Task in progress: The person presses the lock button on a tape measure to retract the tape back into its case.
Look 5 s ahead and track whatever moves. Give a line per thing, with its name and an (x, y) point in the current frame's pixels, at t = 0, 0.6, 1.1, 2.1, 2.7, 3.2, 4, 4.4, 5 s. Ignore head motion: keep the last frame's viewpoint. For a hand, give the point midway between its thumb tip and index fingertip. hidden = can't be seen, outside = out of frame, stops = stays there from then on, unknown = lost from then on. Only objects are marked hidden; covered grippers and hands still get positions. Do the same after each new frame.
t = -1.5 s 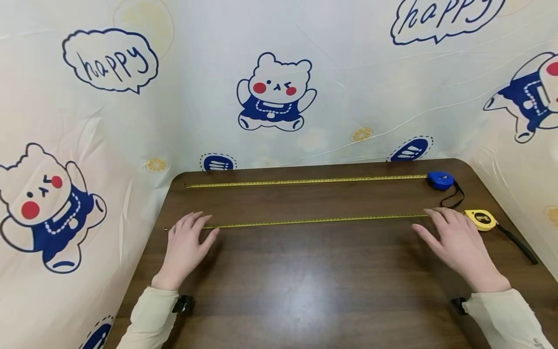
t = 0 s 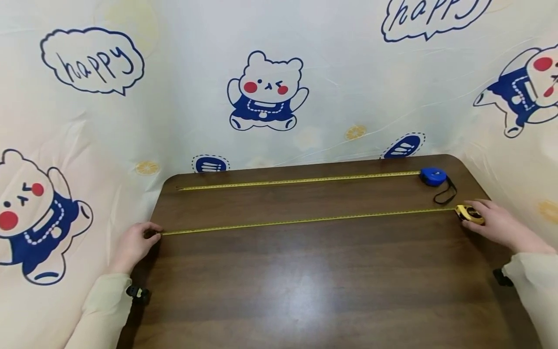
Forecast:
yellow tape measure: (471, 214) (469, 214) (477, 214) (489, 214) (491, 215) (491, 214) (481, 215) (476, 215) (465, 213)
left hand: (151, 234) (149, 235) (151, 234) (150, 230) (149, 229) (150, 228) (161, 227) (167, 228) (174, 225)
right hand: (458, 213) (459, 215) (461, 217) (469, 220) (472, 225) (472, 221) (464, 214) (461, 215) (449, 214)

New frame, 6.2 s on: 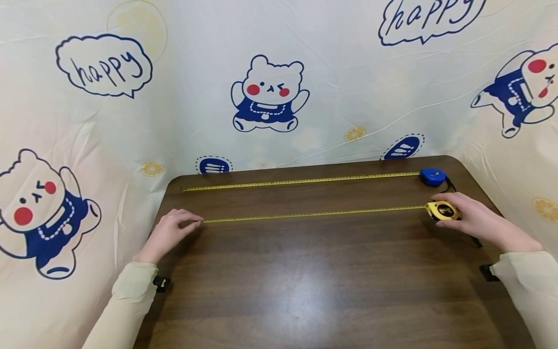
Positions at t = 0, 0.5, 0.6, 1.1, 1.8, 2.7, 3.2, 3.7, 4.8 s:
yellow tape measure: (443, 210) (435, 213) (433, 213) (425, 213) (415, 214) (403, 215) (396, 216) (388, 216) (367, 220)
left hand: (192, 223) (199, 223) (200, 223) (210, 222) (219, 221) (228, 220) (236, 217) (243, 218) (263, 220)
right hand: (429, 213) (419, 215) (419, 215) (411, 215) (400, 216) (390, 219) (382, 218) (373, 219) (352, 222)

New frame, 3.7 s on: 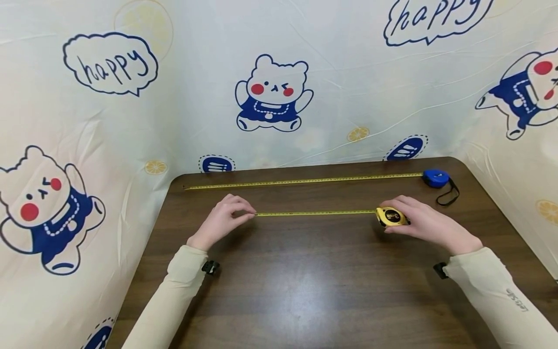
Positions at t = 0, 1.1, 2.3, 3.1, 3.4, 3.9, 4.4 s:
yellow tape measure: (391, 217) (370, 220) (350, 224) (334, 225) (329, 226) (332, 227) (347, 224)
left hand: (245, 217) (266, 219) (285, 221) (296, 222) (300, 222) (299, 221) (287, 221)
right hand: (376, 220) (355, 222) (335, 228) (319, 230) (314, 231) (316, 232) (333, 228)

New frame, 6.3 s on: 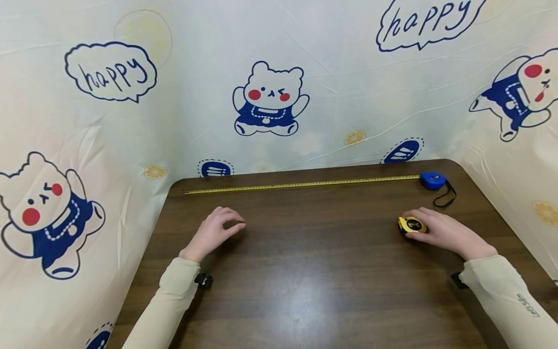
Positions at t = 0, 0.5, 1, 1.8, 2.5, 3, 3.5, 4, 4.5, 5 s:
blue tape measure: (432, 180) (432, 180) (432, 180) (432, 180) (430, 180) (431, 183) (432, 186) (435, 189) (444, 187) (457, 187)
left hand: (236, 226) (230, 224) (221, 220) (184, 193) (176, 193) (175, 196) (174, 199) (173, 200) (171, 200) (168, 201)
right hand: (399, 227) (400, 229) (405, 217) (424, 198) (427, 185) (425, 186) (426, 189) (426, 191) (433, 191) (446, 193)

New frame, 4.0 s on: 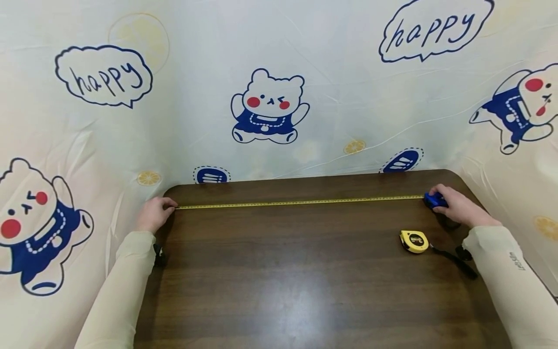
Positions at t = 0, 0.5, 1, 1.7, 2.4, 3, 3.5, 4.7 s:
blue tape measure: (436, 201) (445, 198) (459, 199) (466, 205) (450, 200) (437, 201) (428, 201) (402, 205)
left hand: (166, 207) (164, 207) (161, 209) (154, 217) (172, 213) (182, 211) (190, 211) (214, 209)
right hand: (426, 202) (433, 201) (447, 204) (455, 211) (437, 201) (425, 201) (416, 203) (390, 206)

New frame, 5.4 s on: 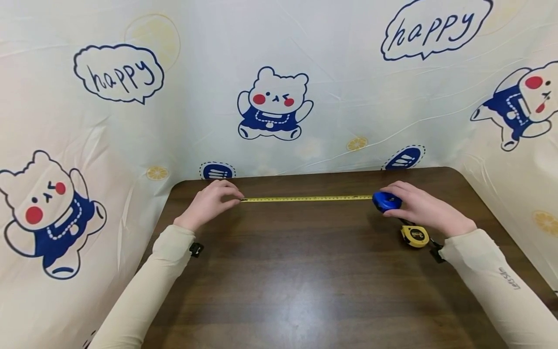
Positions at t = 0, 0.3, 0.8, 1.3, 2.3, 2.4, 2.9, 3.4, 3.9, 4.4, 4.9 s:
blue tape measure: (387, 202) (378, 203) (367, 204) (357, 206) (341, 209) (339, 210) (328, 213) (324, 214) (323, 213) (326, 212) (349, 205)
left hand: (232, 201) (237, 202) (245, 203) (259, 205) (278, 207) (280, 207) (292, 209) (297, 209) (297, 208) (292, 207) (271, 209)
right hand: (375, 204) (366, 206) (355, 207) (345, 209) (327, 212) (326, 213) (315, 216) (312, 218) (311, 215) (313, 214) (338, 207)

